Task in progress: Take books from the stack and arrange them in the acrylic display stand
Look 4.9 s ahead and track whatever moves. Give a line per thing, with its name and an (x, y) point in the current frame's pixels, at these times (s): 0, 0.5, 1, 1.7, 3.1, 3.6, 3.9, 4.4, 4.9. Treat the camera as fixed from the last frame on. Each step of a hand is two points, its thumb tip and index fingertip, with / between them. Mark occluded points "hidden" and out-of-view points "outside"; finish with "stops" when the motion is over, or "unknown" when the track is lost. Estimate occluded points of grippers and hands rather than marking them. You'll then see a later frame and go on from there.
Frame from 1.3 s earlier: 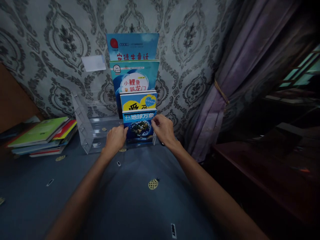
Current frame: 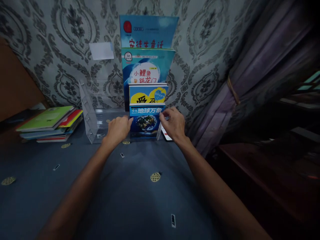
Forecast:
blue book with Earth cover: (146, 121) (146, 123) (146, 123) (147, 126) (146, 128) (145, 122) stops
left hand: (132, 119)/(127, 122) (133, 118)/(127, 122) (131, 116)/(126, 122) (134, 115)/(128, 121) (134, 125)/(134, 117) (132, 120)/(129, 120) stops

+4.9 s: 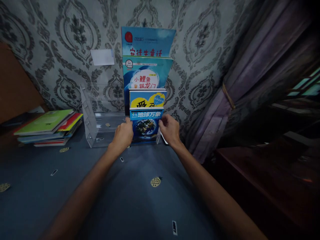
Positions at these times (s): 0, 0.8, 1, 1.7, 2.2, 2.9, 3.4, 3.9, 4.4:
left hand: (131, 123)/(129, 124) (131, 122)/(129, 123) (131, 122)/(129, 123) (131, 122)/(129, 123) (130, 123)/(129, 123) (131, 122)/(127, 118) (132, 123)/(127, 118) (131, 123)/(125, 114) (76, 131)/(73, 127)
right hand: (160, 121)/(159, 122) (160, 121)/(160, 122) (160, 121)/(160, 122) (160, 120)/(162, 115) (153, 121)/(150, 109) (154, 121)/(151, 108) (153, 122)/(149, 112) (148, 130)/(142, 124) (130, 154)/(125, 154)

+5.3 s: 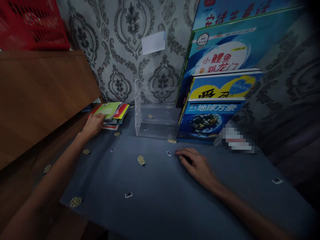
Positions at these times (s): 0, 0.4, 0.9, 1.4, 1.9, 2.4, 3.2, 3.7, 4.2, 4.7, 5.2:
green book with illustrated girl cover: (106, 111) (105, 119) (115, 154) (158, 190) (150, 191) (151, 182) (150, 182) (150, 181) (150, 181) (149, 181) (148, 177)
left hand: (102, 121)/(106, 117) (104, 133)/(107, 131) (116, 171)/(122, 169) (131, 207)/(161, 193) (166, 146)/(159, 152) (145, 145)/(149, 146) (140, 151)/(142, 152) (161, 186)/(169, 179) (158, 231)/(171, 221) (135, 229)/(139, 177) (125, 197)/(135, 173)
right hand: (180, 156)/(174, 155) (180, 157)/(173, 156) (178, 159)/(170, 158) (165, 183)/(156, 172) (164, 231)/outside (163, 181)/(168, 189) (168, 163)/(164, 154) (168, 164)/(163, 154) (165, 167)/(162, 155) (144, 227)/(133, 220) (167, 180)/(158, 167)

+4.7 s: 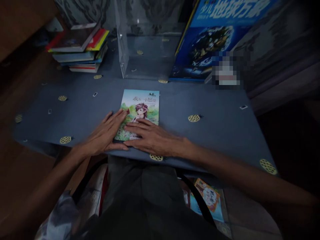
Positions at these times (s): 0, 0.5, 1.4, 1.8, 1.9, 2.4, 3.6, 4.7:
green book with illustrated girl cover: (138, 115) (137, 113) (134, 112) (138, 110) (138, 111) (137, 111) (134, 115) (139, 102)
left hand: (127, 149)/(128, 112) (116, 131)/(124, 112) (155, 112)/(152, 104) (158, 109)/(155, 105) (158, 109)/(155, 105) (157, 109)/(154, 104) (126, 113)/(128, 105) (139, 127)/(143, 111)
right hand: (134, 146)/(125, 144) (156, 112)/(147, 102) (173, 93)/(164, 91) (175, 91)/(166, 89) (175, 90)/(167, 89) (179, 90)/(171, 88) (165, 96)/(157, 95) (155, 93)/(147, 94)

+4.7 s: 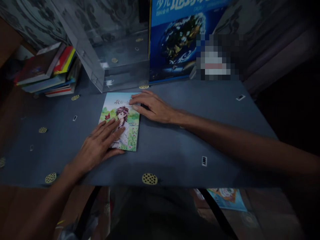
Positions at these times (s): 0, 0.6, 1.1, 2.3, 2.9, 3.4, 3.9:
green book with illustrated girl cover: (119, 121) (120, 121) (118, 122) (121, 126) (129, 128) (127, 125) (125, 125)
left hand: (124, 149)/(126, 128) (120, 148)/(128, 135) (121, 150)/(128, 135) (102, 102)/(97, 94) (113, 110)/(112, 100) (111, 111)/(110, 102) (119, 119)/(115, 107)
right hand: (132, 108)/(126, 108) (139, 139)/(129, 143) (137, 157)/(131, 156) (135, 124)/(132, 114) (138, 122)/(135, 102) (142, 115)/(142, 113) (140, 122)/(141, 113)

